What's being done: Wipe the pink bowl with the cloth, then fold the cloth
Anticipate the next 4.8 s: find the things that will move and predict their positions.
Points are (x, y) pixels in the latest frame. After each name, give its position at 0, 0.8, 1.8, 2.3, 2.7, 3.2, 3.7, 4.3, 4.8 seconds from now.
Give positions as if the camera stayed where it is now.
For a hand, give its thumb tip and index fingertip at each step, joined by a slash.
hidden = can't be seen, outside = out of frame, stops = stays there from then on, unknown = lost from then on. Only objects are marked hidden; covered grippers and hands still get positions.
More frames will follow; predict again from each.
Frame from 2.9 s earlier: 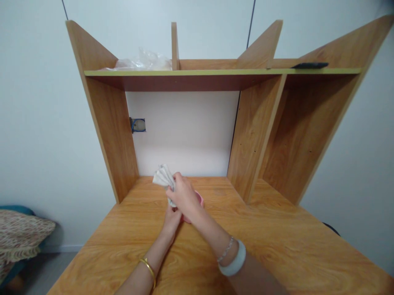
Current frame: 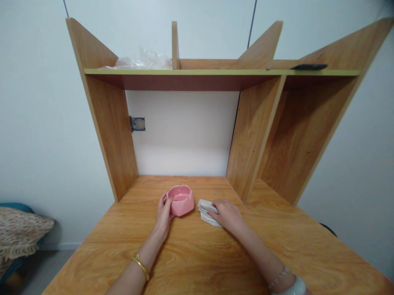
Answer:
pink faceted bowl: (181, 201) (190, 207) (187, 204) (196, 211) (199, 197) (195, 199) (194, 211) (196, 201) (193, 211)
light grey cloth: (209, 212) (238, 189) (209, 208) (215, 214) (213, 210) (214, 214) stops
left hand: (172, 196)/(169, 193) (182, 201)/(184, 201) (189, 208)/(183, 189) (197, 222)/(194, 194) (203, 216)/(187, 192) (198, 215)/(186, 193) (193, 213)/(183, 189) (201, 219)/(186, 191) (194, 220)/(190, 194)
right hand: (210, 211)/(212, 211) (247, 181)/(246, 184) (199, 206)/(212, 190) (203, 207)/(207, 192) (207, 202)/(207, 191) (202, 202)/(214, 188) (205, 208)/(209, 191) (204, 205)/(215, 191) (202, 208)/(209, 192)

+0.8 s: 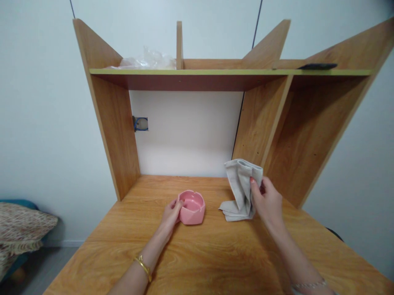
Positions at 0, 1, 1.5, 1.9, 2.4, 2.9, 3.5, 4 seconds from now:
pink faceted bowl: (191, 207) (189, 205) (198, 212) (201, 198) (197, 199) (195, 212) (198, 202) (195, 212)
light grey cloth: (241, 190) (211, 209) (217, 216) (215, 211) (216, 216) (219, 218) stops
left hand: (184, 201)/(185, 202) (191, 209)/(184, 189) (199, 223)/(196, 195) (205, 217)/(189, 193) (200, 216)/(188, 193) (195, 214)/(185, 190) (203, 220)/(188, 192) (196, 221)/(192, 195)
right hand: (251, 182)/(250, 185) (201, 207)/(214, 191) (205, 208)/(209, 193) (209, 203)/(209, 192) (204, 203)/(216, 189) (207, 209)/(211, 192) (206, 206)/(217, 192) (204, 210)/(211, 193)

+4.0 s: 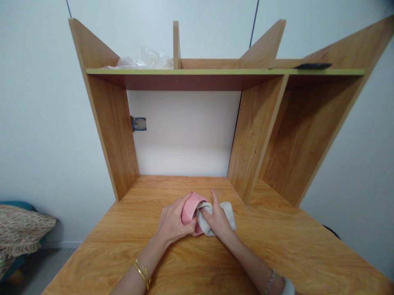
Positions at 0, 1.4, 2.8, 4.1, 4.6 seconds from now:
pink faceted bowl: (193, 211) (193, 208) (196, 213) (194, 207) (197, 201)
left hand: (195, 220)/(191, 194) (192, 215)/(183, 188) (195, 223)/(191, 193) (192, 213)/(183, 189) (198, 216)/(186, 192)

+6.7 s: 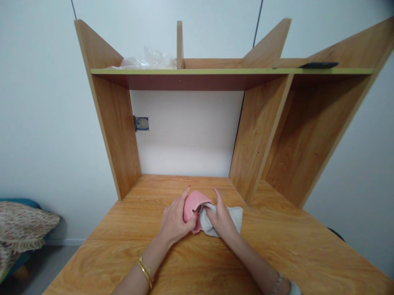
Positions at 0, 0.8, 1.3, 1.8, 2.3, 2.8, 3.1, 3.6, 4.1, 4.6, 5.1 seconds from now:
pink faceted bowl: (196, 208) (196, 204) (191, 215) (198, 202) (194, 201) (185, 194) (180, 190) (182, 189) (193, 197) (220, 194) (232, 201)
light grey cloth: (220, 220) (213, 222) (213, 223) (215, 219) (215, 218) (211, 218) (207, 221) (212, 223) (202, 227) (200, 223) (199, 222)
right hand: (208, 208)/(214, 188) (202, 208)/(211, 193) (203, 212)/(209, 192) (207, 206)/(214, 191) (208, 202)/(217, 189) (201, 213)/(206, 198) (186, 223)/(194, 200) (187, 220)/(189, 214) (210, 195)/(206, 191) (231, 195)/(224, 192) (240, 197)/(237, 205)

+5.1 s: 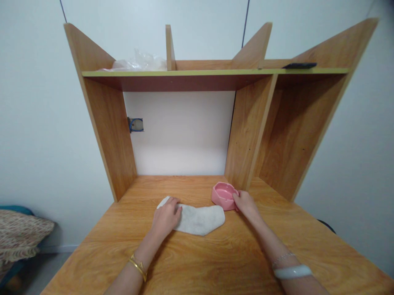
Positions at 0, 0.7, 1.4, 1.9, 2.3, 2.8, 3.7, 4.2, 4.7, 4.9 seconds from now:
light grey cloth: (195, 219) (193, 218) (193, 214) (190, 210) (191, 224) (189, 224) (197, 217) (183, 219) (177, 218) (177, 220)
left hand: (179, 208)/(181, 202) (163, 202)/(169, 198) (165, 210)/(169, 205) (158, 208)/(164, 205) (159, 234)/(167, 223) (179, 224)/(185, 223) (190, 228)/(197, 223) (170, 208)/(169, 207) (160, 197)/(162, 211) (159, 196)/(160, 209)
right hand: (234, 194)/(232, 201) (233, 191)/(234, 191) (216, 208)/(216, 208) (216, 209)/(212, 208) (209, 221)/(213, 218) (218, 228)/(222, 221) (220, 204)/(220, 197) (187, 198)/(187, 187) (159, 217)/(161, 202) (160, 219)/(159, 201)

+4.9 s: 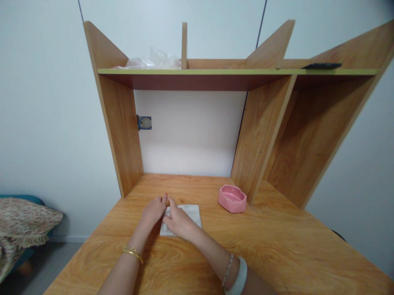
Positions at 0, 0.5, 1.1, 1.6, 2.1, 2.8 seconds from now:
light grey cloth: (183, 220) (182, 220) (177, 223) (194, 227) (242, 224) (245, 224)
left hand: (166, 195)/(166, 207) (177, 207)/(169, 208) (168, 211)/(165, 210) (180, 204)/(173, 210) (184, 205)/(179, 212) (188, 218)/(190, 205)
right hand: (166, 217)/(166, 200) (200, 213)/(193, 205) (191, 225)/(187, 215) (212, 225)/(209, 211) (256, 220)/(252, 210) (201, 228)/(200, 210)

